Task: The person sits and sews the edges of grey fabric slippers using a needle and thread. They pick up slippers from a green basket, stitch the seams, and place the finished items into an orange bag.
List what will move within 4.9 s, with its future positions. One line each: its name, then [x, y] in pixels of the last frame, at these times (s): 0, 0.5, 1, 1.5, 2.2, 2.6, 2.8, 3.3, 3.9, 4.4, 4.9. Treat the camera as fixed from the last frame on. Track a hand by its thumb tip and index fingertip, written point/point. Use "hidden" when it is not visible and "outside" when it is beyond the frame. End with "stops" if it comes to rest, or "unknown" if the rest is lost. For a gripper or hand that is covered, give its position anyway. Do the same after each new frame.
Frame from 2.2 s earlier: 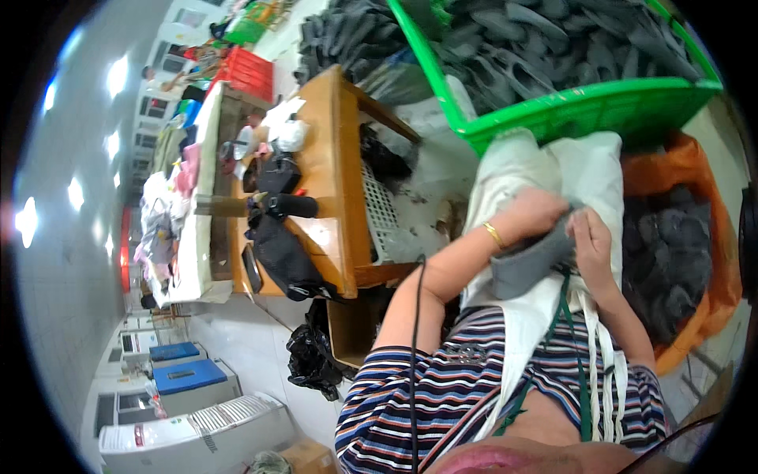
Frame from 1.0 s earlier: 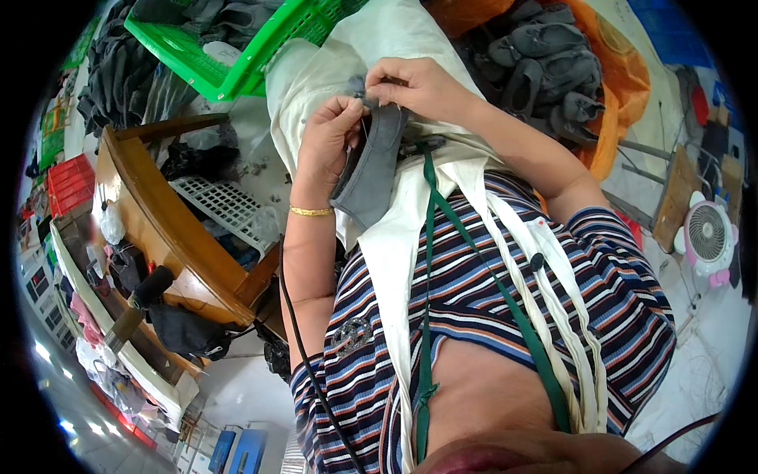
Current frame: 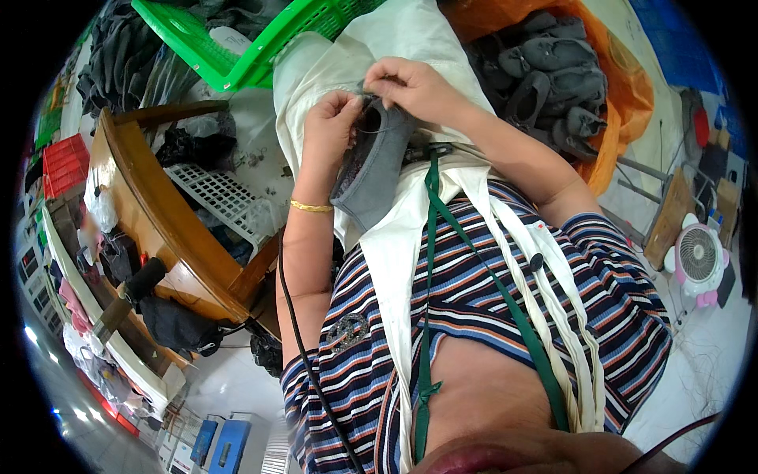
grey fabric slipper with bow: [375, 160] [379, 147] [377, 148] [378, 148] [373, 157] [376, 156] [378, 157] [381, 147] [383, 143] [379, 142] [365, 136]
sewing needle with thread: [364, 94] [462, 47] [463, 40] [534, 115] [367, 92] [361, 90] [372, 77] [455, 23] [427, 15] hidden hidden
small metal thread snips: [429, 150] [429, 150] [429, 150] [429, 150] [429, 150] [429, 150] [429, 150] [429, 150] [429, 150] [429, 150] [411, 150]
left hand: [359, 101]/[360, 106] [343, 99]/[348, 102] [363, 100]/[358, 98] [369, 93]/[355, 93] [362, 100]/[363, 106] [359, 95]/[360, 97] [361, 95]/[362, 98] [367, 99]/[365, 98] [383, 93]/[376, 90] [371, 88]/[364, 87] [357, 85]/[353, 85]
right hand: [371, 88]/[367, 86] [464, 52]/[461, 55] [468, 45]/[463, 47] [564, 124]/[528, 97] [381, 88]/[382, 85] [373, 91]/[372, 86] [376, 61]/[374, 64] [455, 30]/[453, 35] [433, 15]/[435, 27] [423, 57]/[422, 50] [404, 145]/[418, 127]

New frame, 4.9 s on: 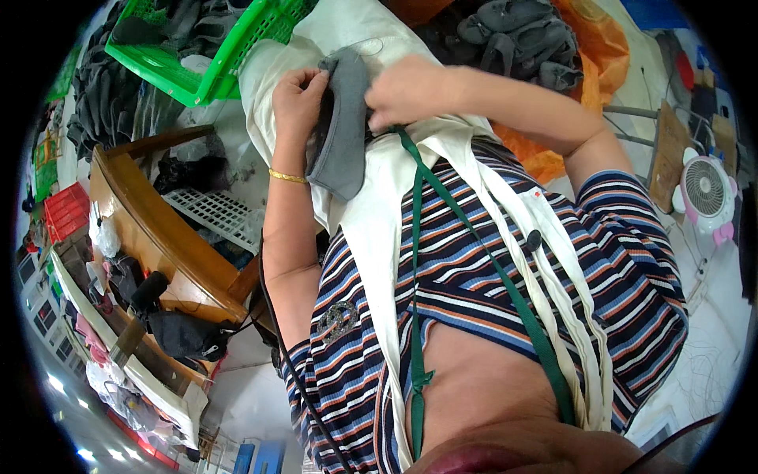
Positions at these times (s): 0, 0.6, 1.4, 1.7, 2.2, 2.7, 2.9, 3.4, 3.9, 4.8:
grey fabric slipper with bow: [341, 124] [350, 129] [364, 140] [364, 140] [365, 130] [358, 110] [335, 73] [331, 89] [345, 108] [588, 35]
small metal thread snips: [383, 128] [346, 68] [346, 78] [346, 77] [384, 124] stops
left hand: [323, 75]/[320, 77] [324, 72]/[324, 74] [336, 82]/[332, 86] [335, 81]/[335, 84] [353, 94]/[354, 96] [364, 102]/[347, 105] [347, 108]/[337, 100] [355, 99]/[350, 91] [340, 112]/[347, 112] [373, 98]/[371, 100]
right hand: [378, 125]/[390, 106] [361, 79]/[363, 63] [363, 78]/[367, 67] [362, 76]/[364, 73] [387, 76]/[389, 69] outside outside [355, 57]/[375, 55] [362, 87]/[375, 79] [596, 52]/[580, 52]

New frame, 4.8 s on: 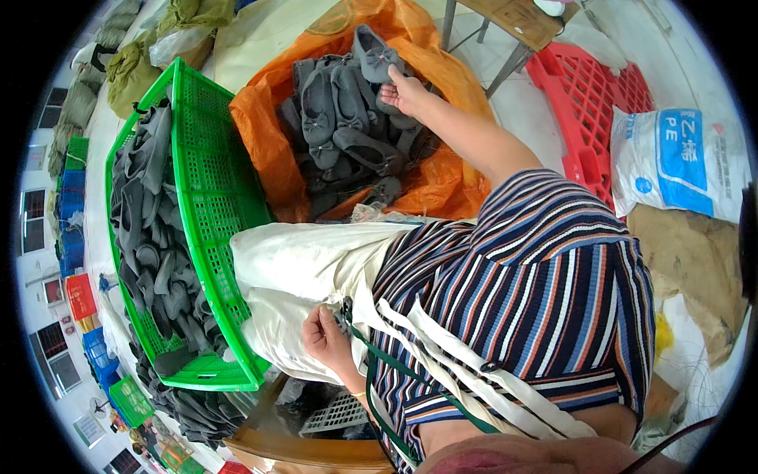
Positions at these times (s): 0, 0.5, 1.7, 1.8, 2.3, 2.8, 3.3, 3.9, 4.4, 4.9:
grey fabric slipper with bow: [377, 56] [382, 86] hidden hidden hidden hidden hidden hidden hidden hidden
grey fabric bow: hidden hidden [296, 345] [295, 343] [305, 332] [324, 335] [330, 341] [338, 341] [343, 342] [347, 338]
left hand: [322, 310]/[325, 310] [334, 324]/[335, 325] [309, 350]/[306, 355] [305, 348]/[301, 352] [312, 339]/[304, 335] [327, 342]/[314, 340] [330, 348]/[318, 347] [338, 348]/[322, 347] [341, 348]/[329, 348] [343, 345]/[331, 345]
right hand: [388, 68]/[386, 81] [468, 126]/[469, 123] [311, 303]/[309, 295] [301, 312]/[302, 303] [303, 329]/[302, 324] [313, 311]/[311, 309] [331, 326]/[327, 329] [338, 325]/[335, 332] [342, 332]/[341, 338] [341, 333]/[343, 333]

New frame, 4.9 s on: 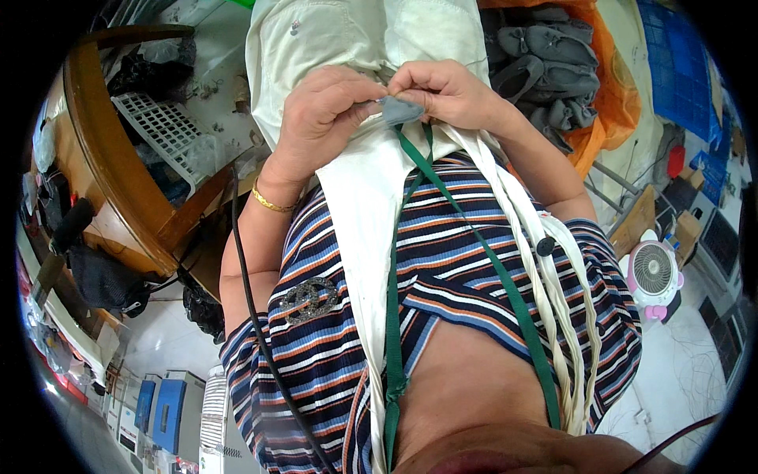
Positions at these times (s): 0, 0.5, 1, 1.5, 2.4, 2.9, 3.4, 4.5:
grey fabric slipper: hidden hidden hidden hidden outside outside outside [327, 43]
grey fabric bow: [393, 111] [403, 121] [369, 71] [378, 43] outside [452, 0] outside [333, 74]
left hand: [374, 108]/[379, 91] [385, 121]/[389, 104] [376, 80]/[371, 70] [383, 54]/[384, 42] unknown
right hand: [398, 101]/[389, 100] [395, 109]/[376, 84] [405, 64]/[403, 49] [433, 32]/[425, 49] [470, 11]/[480, 3] [458, 15]/[471, 9] outside [373, 73]/[369, 61]

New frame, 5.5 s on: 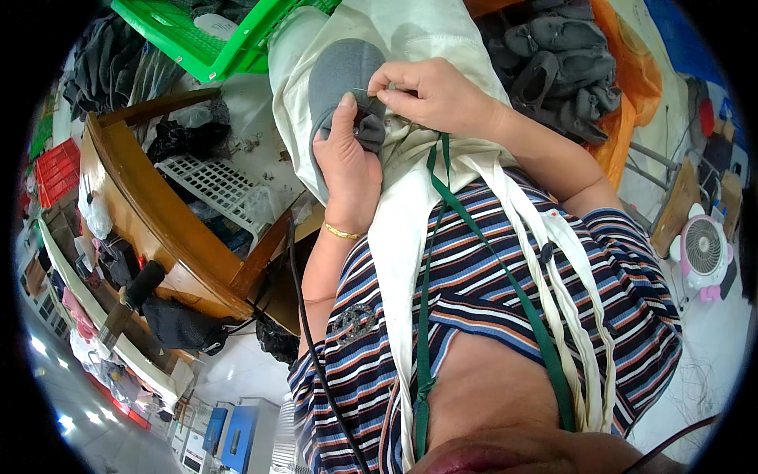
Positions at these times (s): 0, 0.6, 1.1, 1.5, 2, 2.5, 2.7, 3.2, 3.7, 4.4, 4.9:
grey fabric slipper: [343, 97] [348, 96] [349, 93] [348, 95] [359, 109] [322, 66] [358, 69] [365, 69] [376, 64] [377, 72] [371, 76]
grey fabric bow: [364, 124] [372, 124] [369, 122] [371, 123] [375, 119] [386, 78] [384, 98] [394, 96] [403, 93] [389, 100] [366, 106]
sewing needle with thread: [361, 91] [370, 94] [370, 96] [370, 92] [399, 63] [433, 33] [453, 30] [491, 28] [515, 29] [519, 35] [510, 25]
left hand: [346, 98]/[347, 91] [357, 101]/[360, 91] [349, 98]/[356, 94] [355, 98]/[359, 91] [393, 104]/[393, 100] [403, 95]/[387, 91] [387, 108]/[379, 94] [399, 112]/[388, 111] [414, 101]/[403, 90] [401, 111]/[384, 104] [364, 108]/[375, 107]
right hand: [385, 96]/[377, 91] [391, 100]/[387, 100] [388, 100]/[382, 94] [380, 97]/[383, 90] [386, 83]/[390, 73] [435, 45]/[426, 55] [410, 67]/[407, 76] [452, 51]/[457, 57] [519, 30]/[519, 36] [521, 36]/[524, 45] [512, 30]/[519, 42]

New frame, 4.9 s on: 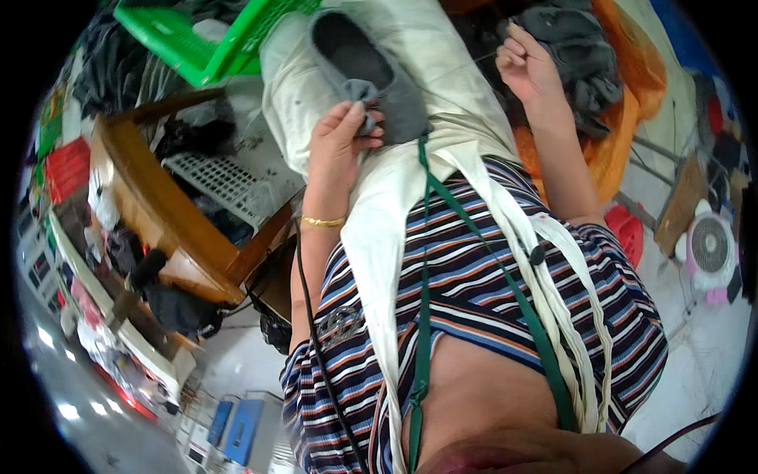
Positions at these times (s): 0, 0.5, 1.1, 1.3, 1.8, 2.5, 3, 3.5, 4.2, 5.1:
grey fabric bow: [361, 103] [362, 101] [370, 103] [369, 102] [374, 104] [379, 98] [387, 97] [391, 100] [390, 101] [392, 106]
sewing needle with thread: [510, 23] [457, 48] [378, 100] [379, 103] [384, 106] [391, 107] [396, 105] [403, 106] hidden hidden
left hand: [359, 105]/[371, 104] [348, 105]/[362, 105] [355, 106]/[372, 108] [354, 105]/[371, 108] [359, 107]/[375, 109] [377, 111]/[376, 106] [381, 110]/[381, 103] stops
right hand: [512, 28]/[520, 40] [485, 38]/[477, 35] [396, 103]/[388, 95] [396, 106]/[389, 101] [403, 109]/[394, 104] [398, 110]/[395, 111] [400, 110]/[396, 112] [411, 112]/[397, 111] [394, 111]/[397, 99] [400, 84]/[389, 72]

